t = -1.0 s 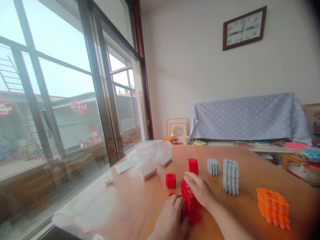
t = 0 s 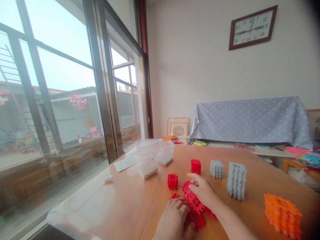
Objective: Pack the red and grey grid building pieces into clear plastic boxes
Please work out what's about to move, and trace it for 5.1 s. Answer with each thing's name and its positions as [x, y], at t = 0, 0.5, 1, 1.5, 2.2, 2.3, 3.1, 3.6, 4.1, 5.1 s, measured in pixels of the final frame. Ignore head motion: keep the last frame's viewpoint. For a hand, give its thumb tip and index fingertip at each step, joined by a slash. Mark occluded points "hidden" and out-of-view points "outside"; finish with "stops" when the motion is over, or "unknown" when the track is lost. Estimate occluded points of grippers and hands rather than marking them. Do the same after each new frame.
red grid piece: [187, 189] [190, 186] [193, 179] [191, 188] [184, 178] [184, 177] [180, 181] [182, 185] [185, 184] [174, 177]
left hand: [193, 231]/[196, 217] [189, 222]/[193, 208] [189, 198]/[186, 186] [187, 188]/[186, 185] [181, 185]/[178, 176] [182, 186]/[178, 177] [179, 190]/[177, 176] [181, 197]/[180, 179] [184, 193]/[181, 181] [172, 183]/[171, 173]
right hand: [191, 186]/[187, 176] [193, 185]/[191, 181] [198, 180]/[197, 177] [198, 182]/[196, 182] [193, 179]/[191, 184] [194, 179]/[192, 183] [183, 188]/[184, 193] [189, 181]/[194, 193] [193, 181]/[196, 195] [198, 182]/[194, 184]

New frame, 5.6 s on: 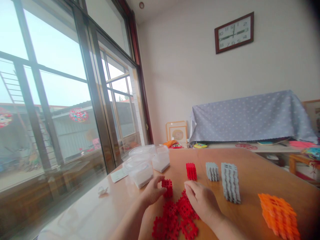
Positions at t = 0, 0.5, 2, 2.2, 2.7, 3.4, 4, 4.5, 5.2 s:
red grid piece: hidden hidden [179, 190] [181, 190] [185, 198] [167, 178] [166, 181] stops
left hand: [165, 191]/[166, 179] [165, 192]/[166, 186] [175, 193]/[173, 197] [177, 197]/[176, 193] [183, 208]/[181, 192] [166, 186]/[164, 176] [165, 188]/[161, 179] [161, 189]/[160, 181] [167, 192]/[171, 189]
right hand: [188, 187]/[185, 191] [187, 190]/[183, 191] [183, 187]/[180, 187] [185, 184]/[182, 184] [185, 185]/[183, 188] [190, 178]/[186, 184] [190, 179]/[187, 185] [187, 183]/[188, 192] [188, 212]/[181, 196]

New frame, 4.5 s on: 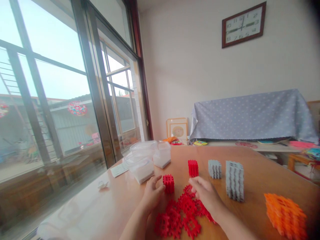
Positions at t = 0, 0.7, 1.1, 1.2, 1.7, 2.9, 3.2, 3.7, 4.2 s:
red grid piece: [187, 204] [185, 200] [183, 190] [183, 192] [180, 186] [167, 175] stops
left hand: [163, 186]/[162, 177] [170, 189]/[174, 186] [178, 198]/[179, 183] [179, 197]/[180, 183] [178, 191]/[175, 179] [166, 182]/[164, 175] stops
right hand: [191, 180]/[190, 189] [190, 210]/[183, 193] [186, 187]/[183, 185] [187, 185]/[183, 190] [187, 182]/[186, 189] [192, 180]/[191, 184] [192, 181]/[191, 185] [186, 205]/[183, 201] [187, 203]/[183, 198]

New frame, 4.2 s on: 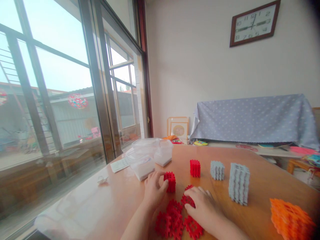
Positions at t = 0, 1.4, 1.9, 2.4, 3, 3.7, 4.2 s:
red grid piece: [188, 201] [188, 190] [171, 173] stops
red grid piece: [189, 189] [189, 189] [189, 189] [189, 189] [192, 191] [183, 183] [180, 182]
left hand: [166, 181]/[166, 176] [183, 199]/[181, 180] [170, 181]/[168, 170] [167, 180]/[166, 172] [165, 178]/[164, 172] [176, 191]/[176, 176] [178, 188]/[178, 180]
right hand: [189, 204]/[185, 197] [191, 184]/[186, 183] [194, 179]/[190, 182] [198, 178]/[195, 182] [192, 194]/[191, 185] [188, 187]/[184, 188] [189, 185]/[186, 186]

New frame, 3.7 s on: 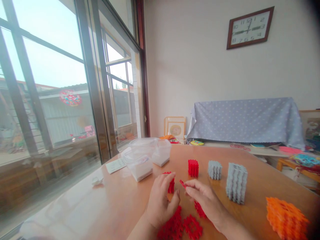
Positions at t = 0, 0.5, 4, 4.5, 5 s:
red grid piece: [184, 185] [181, 184] [168, 172] stops
red grid piece: [200, 209] [200, 209] [200, 209] [200, 209] [186, 208]
left hand: [176, 192]/[176, 177] [178, 189]/[178, 181] [156, 169]/[171, 169] [152, 169]/[156, 167] [150, 169]/[155, 169]

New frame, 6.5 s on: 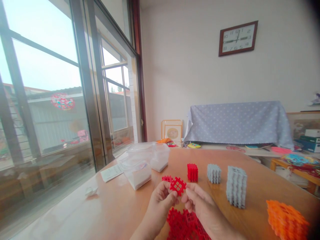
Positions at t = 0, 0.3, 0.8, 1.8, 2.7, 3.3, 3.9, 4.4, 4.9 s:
red grid piece: [178, 187] [182, 188] [185, 191] [174, 183] [169, 178] stops
red grid piece: hidden hidden [193, 216] [193, 216] [193, 216] [193, 216] [189, 191] [184, 191] [184, 191]
left hand: [177, 193]/[176, 195] [182, 198]/[178, 190] [181, 203]/[180, 187] [171, 192]/[169, 180] [164, 184]/[163, 176] [163, 186]/[163, 179] [175, 196]/[174, 186] [181, 201]/[181, 186] [177, 202]/[182, 184]
right hand: [190, 188]/[184, 193] [189, 191]/[187, 196] [193, 192]/[192, 196] [196, 184]/[191, 187] [197, 185]/[193, 187] [196, 220]/[185, 198] [195, 191]/[188, 189] [191, 193]/[186, 195] [190, 190]/[187, 198]

